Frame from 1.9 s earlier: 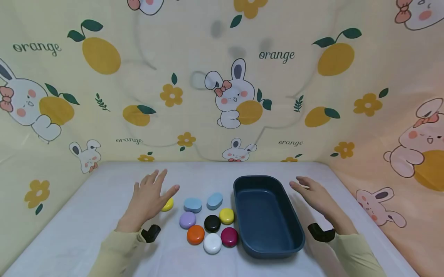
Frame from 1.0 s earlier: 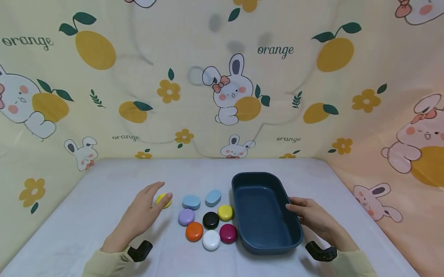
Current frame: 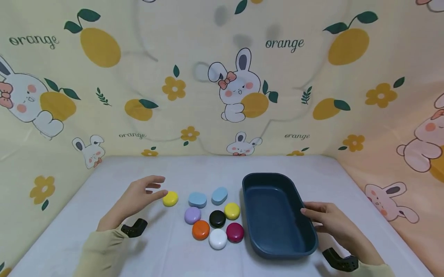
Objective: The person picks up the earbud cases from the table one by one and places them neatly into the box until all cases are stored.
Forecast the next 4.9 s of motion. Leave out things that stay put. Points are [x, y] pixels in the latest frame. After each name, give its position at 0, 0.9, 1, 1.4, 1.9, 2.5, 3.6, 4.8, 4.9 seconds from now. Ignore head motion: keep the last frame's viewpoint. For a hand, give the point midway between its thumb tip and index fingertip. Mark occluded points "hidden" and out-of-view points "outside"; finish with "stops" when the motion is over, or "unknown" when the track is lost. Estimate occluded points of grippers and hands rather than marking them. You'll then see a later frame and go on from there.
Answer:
round yellow earbud case: [170, 199] [170, 199] [170, 199] [171, 199] [171, 200] [169, 201] [195, 191] [261, 196] [262, 198]
left hand: [170, 187] [174, 198] [174, 199] [175, 200] [176, 202] [176, 203] [201, 192] [262, 197] [264, 198]

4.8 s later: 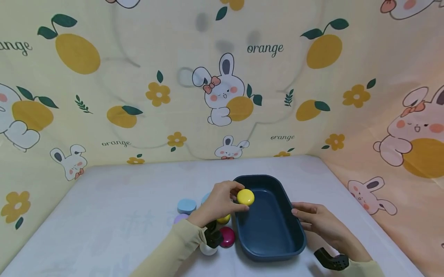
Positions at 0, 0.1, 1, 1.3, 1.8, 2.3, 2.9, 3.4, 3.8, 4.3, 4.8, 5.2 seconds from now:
round yellow earbud case: [246, 198] [247, 199] [273, 210] stops
light blue oval earbud case: [187, 205] [187, 205] [187, 205] [187, 205] [187, 205] [187, 205] [187, 205] [187, 205] [187, 206] [187, 205] [188, 201] [221, 194]
left hand: [251, 199] [252, 200] [249, 195] [225, 191] [191, 185] [187, 197] [188, 200] [191, 202] [193, 203] [194, 203] [195, 200] [227, 192]

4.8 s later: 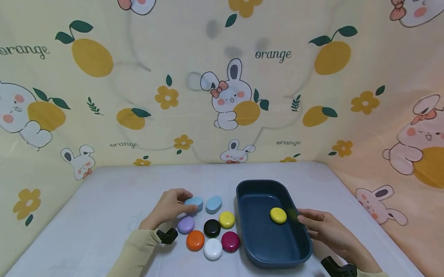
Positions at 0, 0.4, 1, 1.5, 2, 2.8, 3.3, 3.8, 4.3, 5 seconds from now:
light blue oval earbud case: [194, 204] [226, 197] [256, 204] [258, 213] [245, 202] stops
left hand: [200, 202] [233, 196] [262, 203] [262, 203] [256, 198] [224, 195] [197, 209] [191, 216] [192, 219] [194, 225]

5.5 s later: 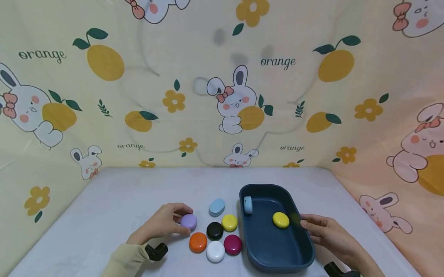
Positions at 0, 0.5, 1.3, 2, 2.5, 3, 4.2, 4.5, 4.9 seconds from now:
round lavender earbud case: [189, 222] [188, 217] [199, 212] [250, 206] [256, 210] [258, 213] [253, 222] stops
left hand: [197, 222] [196, 216] [207, 211] [257, 206] [264, 210] [267, 213] [239, 183] [227, 188] [219, 191]

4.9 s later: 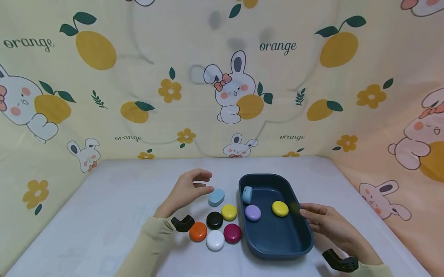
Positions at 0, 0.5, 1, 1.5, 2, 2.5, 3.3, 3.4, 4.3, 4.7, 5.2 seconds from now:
light blue oval earbud case: [216, 198] [216, 198] [216, 198] [216, 198] [217, 196] [217, 197] [217, 197] [217, 196] [215, 187] [213, 183] [218, 179]
left hand: [218, 182] [213, 188] [213, 190] [219, 195] [221, 196] [221, 197] [222, 197] [221, 196] [218, 188] [217, 183] [222, 179]

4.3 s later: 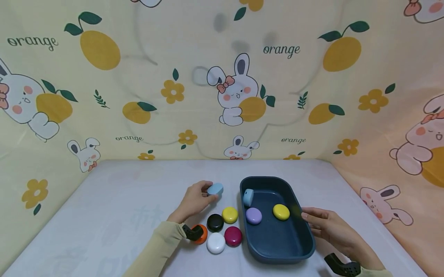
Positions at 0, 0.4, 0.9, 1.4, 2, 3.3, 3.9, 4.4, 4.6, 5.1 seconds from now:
light blue oval earbud case: [216, 189] [214, 185] [219, 181] [239, 190] [259, 219] [253, 232] stops
left hand: [220, 190] [219, 185] [224, 181] [243, 190] [263, 220] [236, 193] [225, 200] [207, 213] [204, 221] [204, 223]

